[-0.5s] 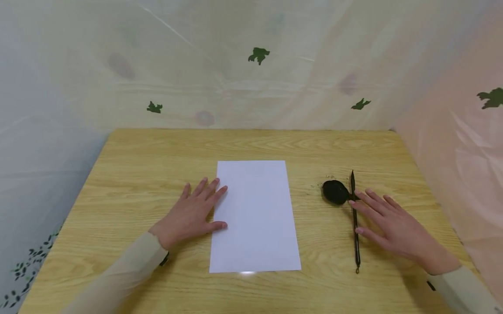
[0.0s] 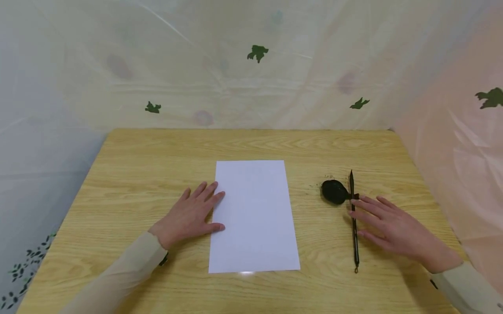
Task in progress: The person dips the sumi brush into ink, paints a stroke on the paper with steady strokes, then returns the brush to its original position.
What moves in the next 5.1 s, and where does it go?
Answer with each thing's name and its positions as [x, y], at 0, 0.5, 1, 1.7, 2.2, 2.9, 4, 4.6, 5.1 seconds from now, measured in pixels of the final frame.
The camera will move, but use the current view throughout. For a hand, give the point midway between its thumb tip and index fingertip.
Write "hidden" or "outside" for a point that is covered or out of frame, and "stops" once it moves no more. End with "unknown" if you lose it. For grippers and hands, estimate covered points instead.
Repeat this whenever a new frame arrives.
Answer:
dark sumi brush: [354, 219] [354, 219] [354, 220] [360, 216] [365, 221] [385, 204] [384, 166] [371, 162] [369, 163]
right hand: [354, 224] [354, 223] [357, 224] [364, 221] [358, 214] [375, 196] [377, 167] [366, 165] [365, 163]

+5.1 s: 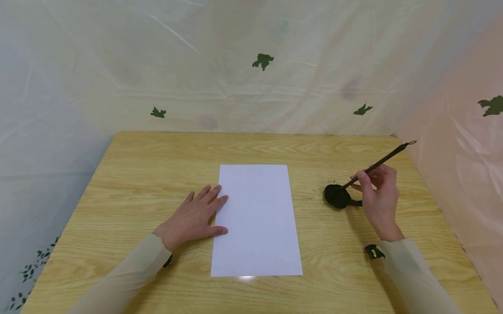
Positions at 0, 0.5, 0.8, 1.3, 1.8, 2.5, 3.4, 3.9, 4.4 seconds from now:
dark sumi brush: [371, 169] [381, 171] [384, 172] [382, 174] [384, 175] [395, 177] [402, 180] stops
right hand: [366, 169] [377, 169] [380, 170] [379, 171] [380, 175] [390, 175] [398, 177] stops

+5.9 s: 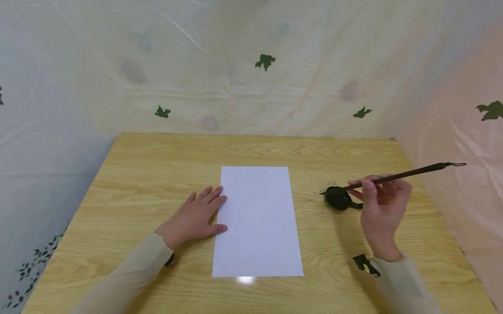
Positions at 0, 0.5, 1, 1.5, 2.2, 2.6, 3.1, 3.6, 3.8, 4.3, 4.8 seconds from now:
dark sumi brush: [383, 180] [357, 179] [331, 178] [307, 180] [275, 182] [258, 182] [249, 183] [245, 184] [244, 184] [241, 183] [239, 183]
right hand: [374, 177] [349, 178] [322, 177] [299, 181] [269, 185] [252, 186] [243, 186] [240, 188] [238, 188] [236, 187] [234, 187]

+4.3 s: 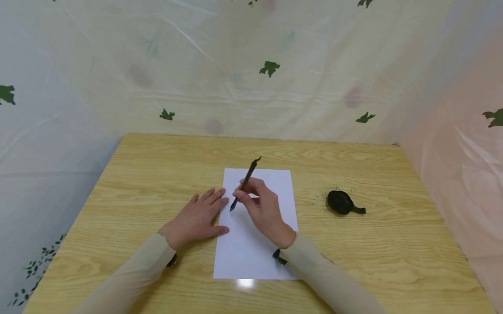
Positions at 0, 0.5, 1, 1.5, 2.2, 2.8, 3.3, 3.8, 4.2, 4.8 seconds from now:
dark sumi brush: [244, 185] [242, 186] [241, 187] [241, 187] [244, 186] [247, 186] [251, 186] [252, 186] [254, 187] [258, 187]
right hand: [239, 189] [237, 189] [237, 190] [238, 190] [240, 190] [244, 190] [247, 190] [248, 190] [251, 190] [254, 191]

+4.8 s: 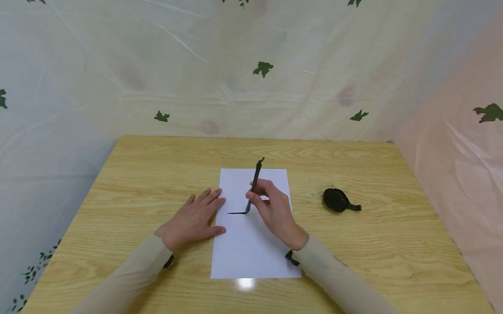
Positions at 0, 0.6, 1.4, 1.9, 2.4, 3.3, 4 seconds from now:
dark sumi brush: [254, 187] [257, 187] [261, 187] [264, 187] [267, 187] [270, 188] [273, 187]
right hand: [250, 190] [252, 190] [257, 191] [260, 191] [262, 192] [266, 192] [269, 192]

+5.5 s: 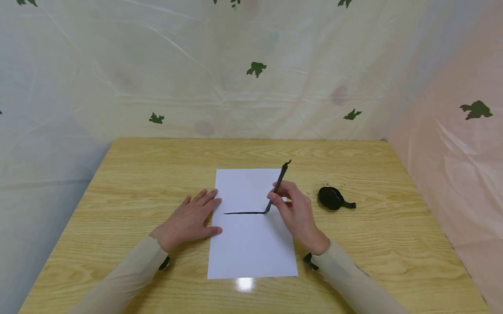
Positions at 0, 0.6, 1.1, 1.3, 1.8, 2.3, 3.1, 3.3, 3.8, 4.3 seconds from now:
dark sumi brush: [277, 188] [281, 188] [282, 188] [283, 187] [285, 188] [288, 188] [293, 188] [296, 187] [308, 185] [324, 183]
right hand: [272, 193] [276, 192] [278, 193] [278, 192] [281, 193] [283, 192] [288, 193] [292, 191] [303, 187] [318, 184]

